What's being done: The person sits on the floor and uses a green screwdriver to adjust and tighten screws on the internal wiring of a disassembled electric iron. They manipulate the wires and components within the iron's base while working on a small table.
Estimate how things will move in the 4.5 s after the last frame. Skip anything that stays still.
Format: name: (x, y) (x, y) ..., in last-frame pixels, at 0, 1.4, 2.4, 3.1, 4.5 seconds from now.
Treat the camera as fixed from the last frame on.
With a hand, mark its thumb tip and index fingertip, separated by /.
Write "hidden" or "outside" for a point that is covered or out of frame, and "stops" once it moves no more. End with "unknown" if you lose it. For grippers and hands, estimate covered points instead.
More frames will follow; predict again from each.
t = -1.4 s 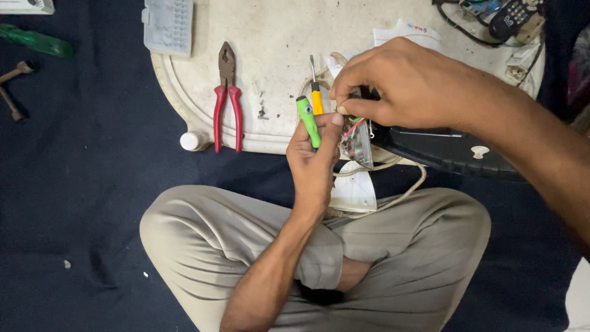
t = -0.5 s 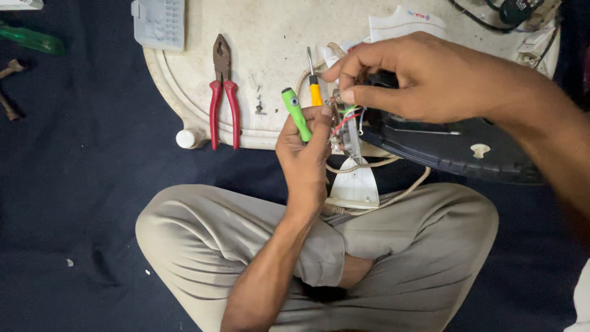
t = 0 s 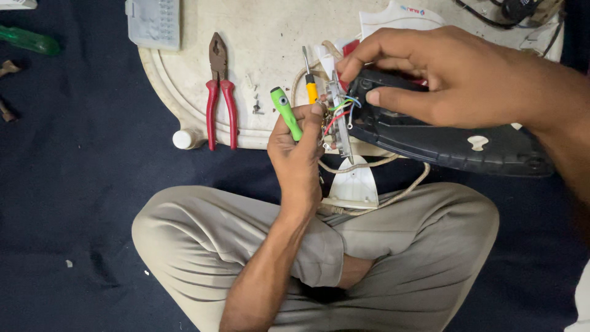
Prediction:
green screwdriver: (286, 113) (314, 128) (347, 127) (309, 118) (324, 125)
metal iron soleplate: (336, 115) (349, 106) (352, 103) (352, 107) (361, 101)
black plastic iron cover: (442, 135) (411, 104) (414, 105) (412, 108) (420, 89)
left hand: (316, 109)/(321, 111) (334, 131)/(325, 116) (346, 134)/(338, 105) (341, 120)/(335, 99) (347, 136)/(354, 121)
right hand: (373, 104)/(344, 78) (371, 140)/(397, 97) (373, 139)/(392, 98) (376, 134)/(381, 85) (385, 140)/(378, 117)

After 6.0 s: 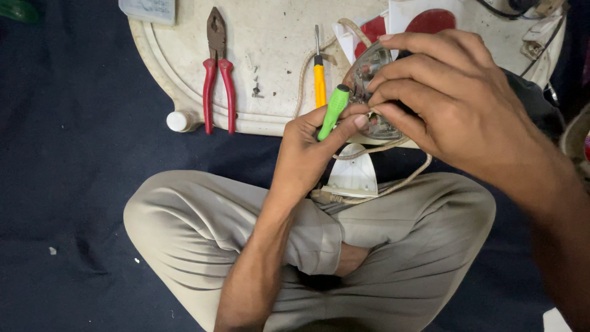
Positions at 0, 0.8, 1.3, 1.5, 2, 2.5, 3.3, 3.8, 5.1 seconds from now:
green screwdriver: (334, 112) (328, 106) (334, 109) (337, 110) (330, 110) (320, 106) (333, 108) (331, 109) (343, 113)
black plastic iron cover: (516, 97) (473, 89) (475, 97) (492, 88) (500, 75) (496, 56) (470, 42) (467, 51) (370, 47)
white and red iron body: (422, 20) (422, 20) (422, 20) (422, 20) (422, 20) (419, 1) (405, 10) (411, 9) (443, 46)
left hand: (361, 123)/(364, 109) (354, 117)/(357, 104) (358, 120)/(360, 106) (358, 123)/(362, 107) (355, 122)/(358, 106) (350, 115)/(351, 102) (359, 121)/(360, 108) (358, 123)/(359, 108) (366, 130)/(369, 113)
right hand: (378, 119)/(381, 98) (407, 120)/(409, 96) (418, 127)/(413, 127) (440, 112)/(453, 98) (456, 105)/(488, 95) (462, 88)/(490, 66) (393, 110)/(407, 76) (388, 99)/(394, 85) (408, 90)/(422, 93)

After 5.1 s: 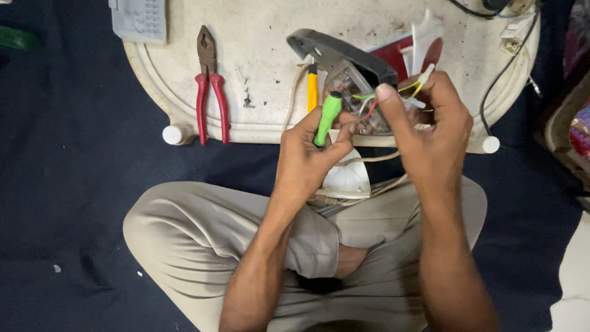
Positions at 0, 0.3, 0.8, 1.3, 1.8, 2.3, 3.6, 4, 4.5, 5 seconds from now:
metal iron soleplate: (357, 96) (363, 98) (363, 99) (361, 101) (363, 101) (368, 100) (367, 101) (365, 102) (366, 100) (363, 98)
black plastic iron cover: (348, 55) (369, 48) (363, 47) (364, 48) stops
white and red iron body: (415, 51) (440, 59) (435, 59) stops
left hand: (352, 134)/(353, 117) (356, 133)/(356, 117) (355, 131)/(354, 117) (348, 121)/(351, 109) (353, 120)/(352, 105) (357, 114)/(351, 103) (359, 115)/(357, 102) (358, 118)/(356, 102) (356, 116)/(355, 102) (348, 119)/(349, 106)
right hand: (387, 93)/(401, 96) (402, 86)/(426, 88) (392, 102)/(406, 80) (372, 112)/(380, 100) (383, 106)/(386, 100) (399, 115)/(397, 105) (376, 99)/(383, 95) (378, 111)/(385, 99) (382, 120)/(379, 105) (388, 122)/(384, 101)

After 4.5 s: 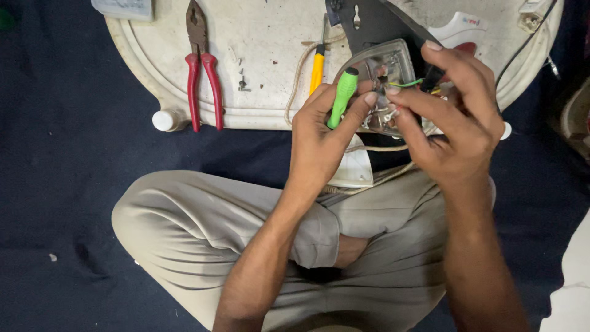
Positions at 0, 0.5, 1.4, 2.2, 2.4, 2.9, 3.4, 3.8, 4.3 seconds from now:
green screwdriver: (343, 97) (330, 99) (354, 110) (367, 113) (367, 113) (366, 109) (368, 108) (366, 109) (361, 108)
black plastic iron cover: (383, 24) (386, 25) (378, 27) (382, 27) (381, 25) (381, 25) (401, 24) (410, 29) (397, 53)
white and red iron body: (461, 35) (461, 35) (461, 35) (461, 35) (461, 35) (461, 35) (474, 43) (478, 32) (466, 49)
left hand: (369, 101)/(368, 85) (359, 105)/(361, 89) (379, 112)/(364, 100) (369, 123)/(372, 95) (370, 124)/(371, 96) (371, 119)/(366, 95) (373, 119)/(369, 94) (371, 118)/(367, 97) (367, 114)/(363, 91)
right hand: (397, 106)/(396, 89) (404, 108)/(402, 85) (406, 105)/(411, 84) (399, 99)/(406, 84) (420, 91)/(425, 87) (435, 97)/(462, 71) (412, 116)/(461, 78) (434, 100)/(493, 70) (423, 119)/(503, 91)

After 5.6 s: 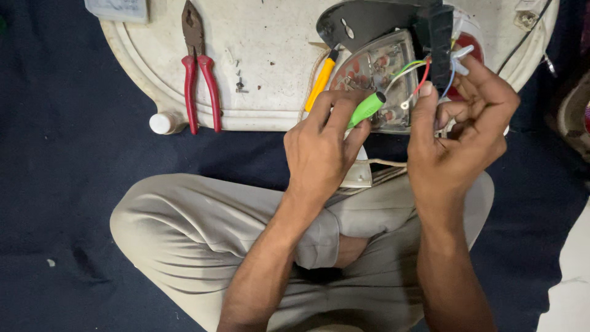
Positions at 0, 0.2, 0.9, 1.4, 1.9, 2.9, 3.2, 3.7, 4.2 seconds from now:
green screwdriver: (365, 110) (366, 110) (374, 112) (367, 111) (355, 108) (356, 111) (352, 112) (351, 113) (344, 112)
metal iron soleplate: (376, 78) (375, 77) (376, 77) (375, 80) (375, 82) (377, 92) (376, 93) (378, 101) (378, 100)
black plastic iron cover: (387, 22) (381, 22) (389, 21) (383, 23) (388, 25) (380, 37) (383, 38) (381, 41) (377, 39)
white and red iron body: (466, 41) (463, 37) (471, 38) (465, 39) (463, 61) (458, 82) hidden hidden hidden
left hand: (367, 123)/(363, 98) (367, 124)/(362, 101) (374, 126)/(368, 98) (369, 127)/(366, 100) (365, 116)/(359, 90) (366, 116)/(359, 94) (366, 117)/(357, 93) (366, 118)/(354, 94) (368, 117)/(354, 105)
right hand: (428, 89)/(468, 73) (432, 85)/(464, 62) (433, 98)/(466, 77) (412, 104)/(431, 85) (402, 112)/(403, 90) (398, 100)/(404, 82) (394, 102)/(397, 87) (395, 111)/(399, 92) (394, 112)/(398, 93)

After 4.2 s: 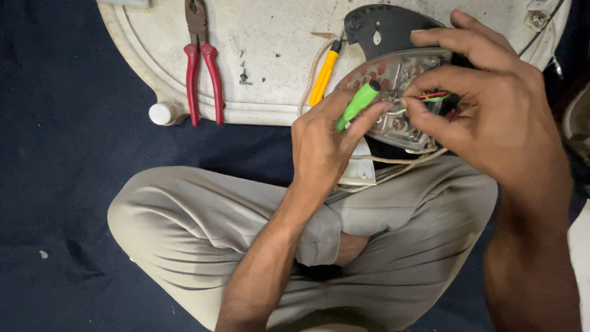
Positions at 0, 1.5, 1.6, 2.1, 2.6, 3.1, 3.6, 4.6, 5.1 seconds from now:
green screwdriver: (358, 104) (351, 104) (347, 103) (350, 108) (346, 106) (344, 115) (359, 119) (342, 119) (353, 120)
metal iron soleplate: (394, 93) (376, 86) (375, 85) (371, 83) (366, 82) (368, 82) (367, 84) stops
black plastic iron cover: (396, 28) (401, 47) (402, 47) (398, 48) (393, 46) (401, 48) (406, 55) (410, 63) (409, 64)
left hand: (382, 110)/(368, 98) (373, 108)/(367, 95) (371, 108)/(366, 96) (372, 118)/(368, 108) (369, 115)/(364, 102) (364, 124)/(356, 115) (374, 124)/(370, 110) (359, 122)/(353, 111) (367, 124)/(359, 109)
right hand: (410, 106)/(415, 86) (399, 121)/(407, 116) (398, 122)/(405, 117) (393, 127)/(399, 124) (388, 124)/(394, 122) (388, 121)/(395, 119) (382, 122)/(393, 118) (381, 127)/(390, 118) (380, 127)/(388, 120)

